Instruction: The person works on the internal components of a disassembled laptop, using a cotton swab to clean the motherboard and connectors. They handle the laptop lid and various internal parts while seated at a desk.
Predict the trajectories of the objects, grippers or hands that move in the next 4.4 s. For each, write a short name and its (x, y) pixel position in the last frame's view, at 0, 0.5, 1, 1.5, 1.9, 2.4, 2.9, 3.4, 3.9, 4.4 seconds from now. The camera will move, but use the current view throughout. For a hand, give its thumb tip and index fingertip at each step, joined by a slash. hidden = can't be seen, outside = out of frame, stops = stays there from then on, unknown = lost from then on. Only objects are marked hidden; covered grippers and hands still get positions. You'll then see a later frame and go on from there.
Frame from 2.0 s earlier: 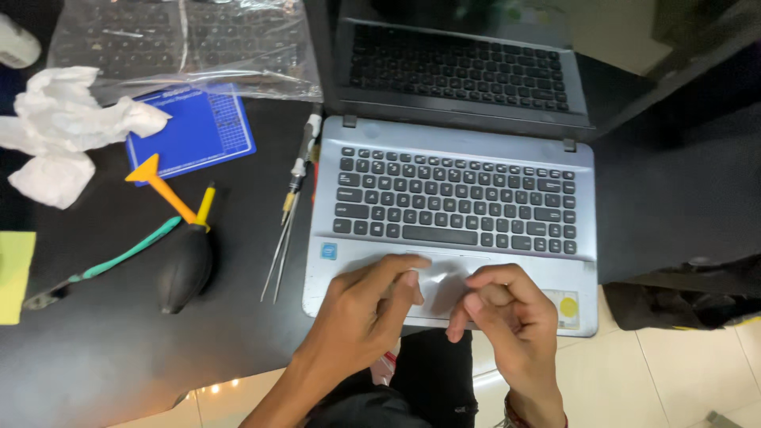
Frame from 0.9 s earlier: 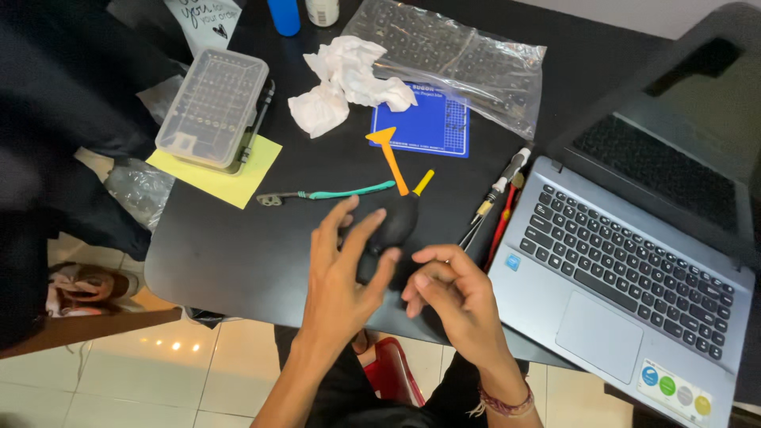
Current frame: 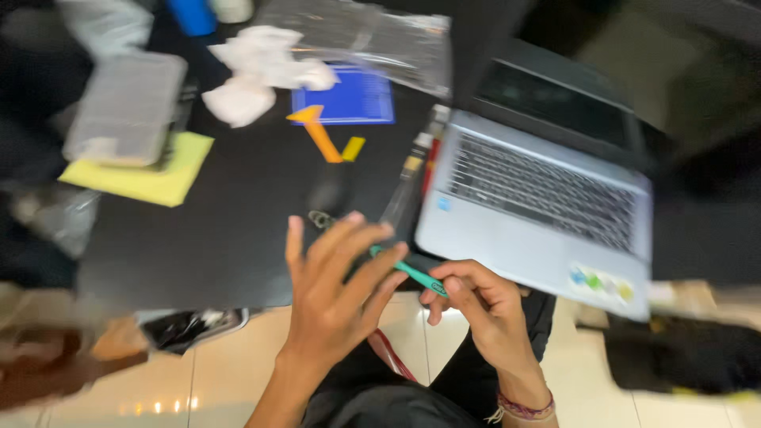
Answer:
teal toothbrush: (383, 254) (668, 354) outside outside outside outside outside outside hidden hidden
left hand: (398, 264)/(401, 253) (651, 332)/(660, 314) outside outside outside outside outside outside outside outside
right hand: (450, 283)/(432, 279) (719, 401)/(693, 387) outside outside outside outside outside outside outside outside

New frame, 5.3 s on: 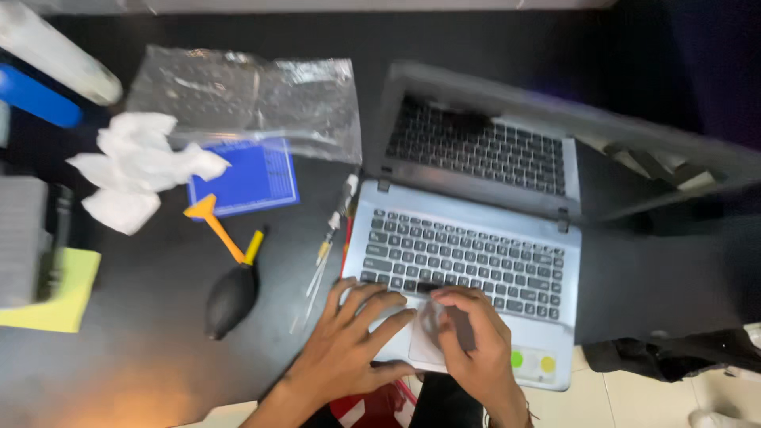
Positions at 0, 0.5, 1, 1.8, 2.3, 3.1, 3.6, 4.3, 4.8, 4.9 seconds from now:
silver laptop keyboard panel: (461, 279) (452, 276) (476, 285) (496, 255) (497, 264) (492, 259) (492, 240) (491, 237) (492, 254) (491, 252)
thin white ribbon cable: hidden hidden hidden (450, 266) (451, 267) (451, 267) (451, 255) (459, 243) (459, 277) (460, 277)
left hand: (419, 369)/(412, 311) (413, 398)/(389, 355) (444, 385)/(408, 358) (433, 312)/(423, 314) (425, 304)/(419, 304) (414, 304)/(413, 310) (419, 317)/(421, 306) (423, 312)/(417, 313) (433, 288)/(438, 293) (436, 288)/(442, 293)
right hand: (447, 314)/(439, 300) (428, 387)/(427, 383) (485, 401)/(489, 408) (449, 298)/(452, 273) (456, 292)/(451, 276) (445, 286)/(450, 270) (443, 273)/(444, 265) (450, 258)/(458, 268) (466, 283)/(461, 302) (468, 284)/(460, 299)

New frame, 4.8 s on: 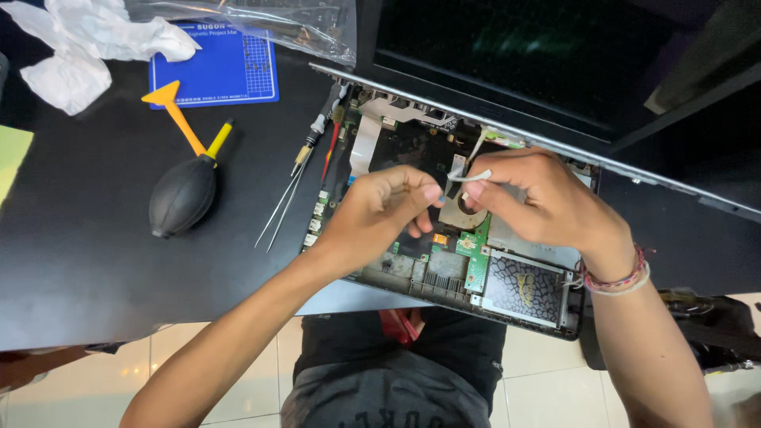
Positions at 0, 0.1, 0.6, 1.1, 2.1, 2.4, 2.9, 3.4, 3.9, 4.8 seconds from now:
thin white ribbon cable: (466, 178) (466, 180) (475, 179) (466, 179) (478, 187) (466, 182) (480, 192) stops
left hand: (432, 193)/(438, 204) (436, 193)/(443, 205) (452, 202)/(462, 206) (455, 207)/(462, 214) (452, 212)/(462, 216) (452, 209)/(464, 215) (454, 220)/(459, 215) (455, 231)/(456, 216) stops
right hand: (474, 181)/(466, 208) (477, 184)/(464, 207) (482, 188)/(466, 214) (479, 199)/(453, 219) (482, 203)/(452, 214) (479, 204)/(462, 221) (481, 205)/(455, 216) (485, 206)/(462, 221) stops

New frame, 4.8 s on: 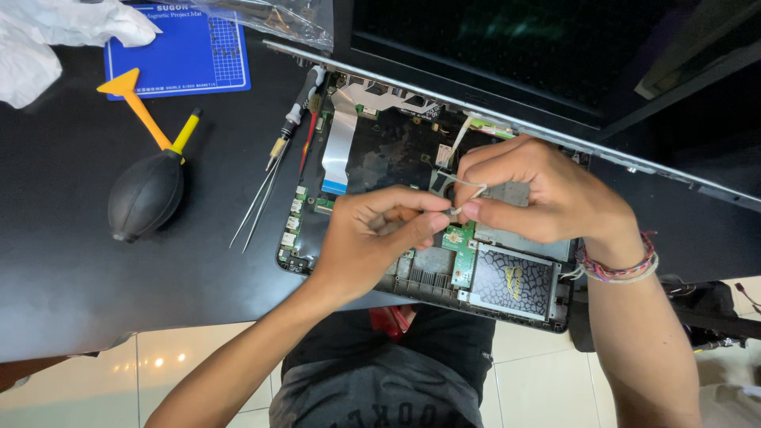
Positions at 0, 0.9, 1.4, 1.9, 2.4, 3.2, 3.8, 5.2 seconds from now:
thin white ribbon cable: (464, 182) (463, 182) (463, 183) (464, 186) (464, 189) (467, 193) (467, 190) (468, 197)
right hand: (469, 205)/(442, 215) (472, 206)/(436, 206) (472, 206)/(442, 214) (469, 210)/(448, 224) (472, 212)/(446, 225) (475, 213)/(433, 214) (475, 213)/(437, 218) (472, 221)/(459, 239)

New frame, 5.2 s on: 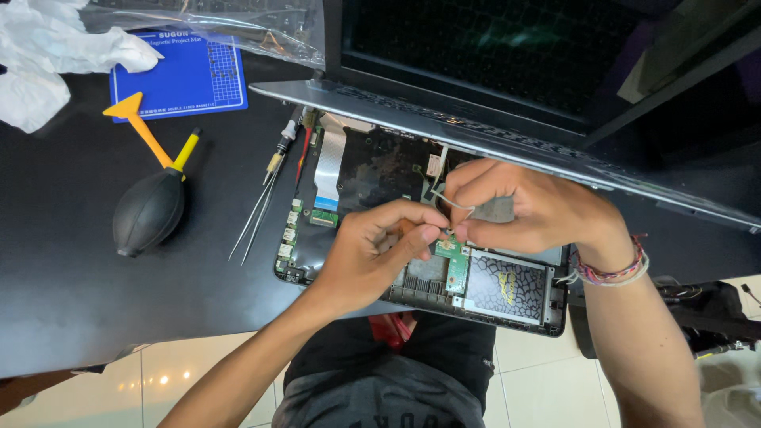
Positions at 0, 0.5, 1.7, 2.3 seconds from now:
thin white ribbon cable: (454, 204) (454, 207) (449, 197) (450, 188)
left hand: (432, 231)/(446, 221) (430, 231)/(444, 220) (440, 248)/(441, 220) (430, 238)/(435, 217)
right hand: (460, 227)/(448, 245) (458, 230)/(446, 246) (451, 221)/(426, 233) (450, 210)/(433, 229)

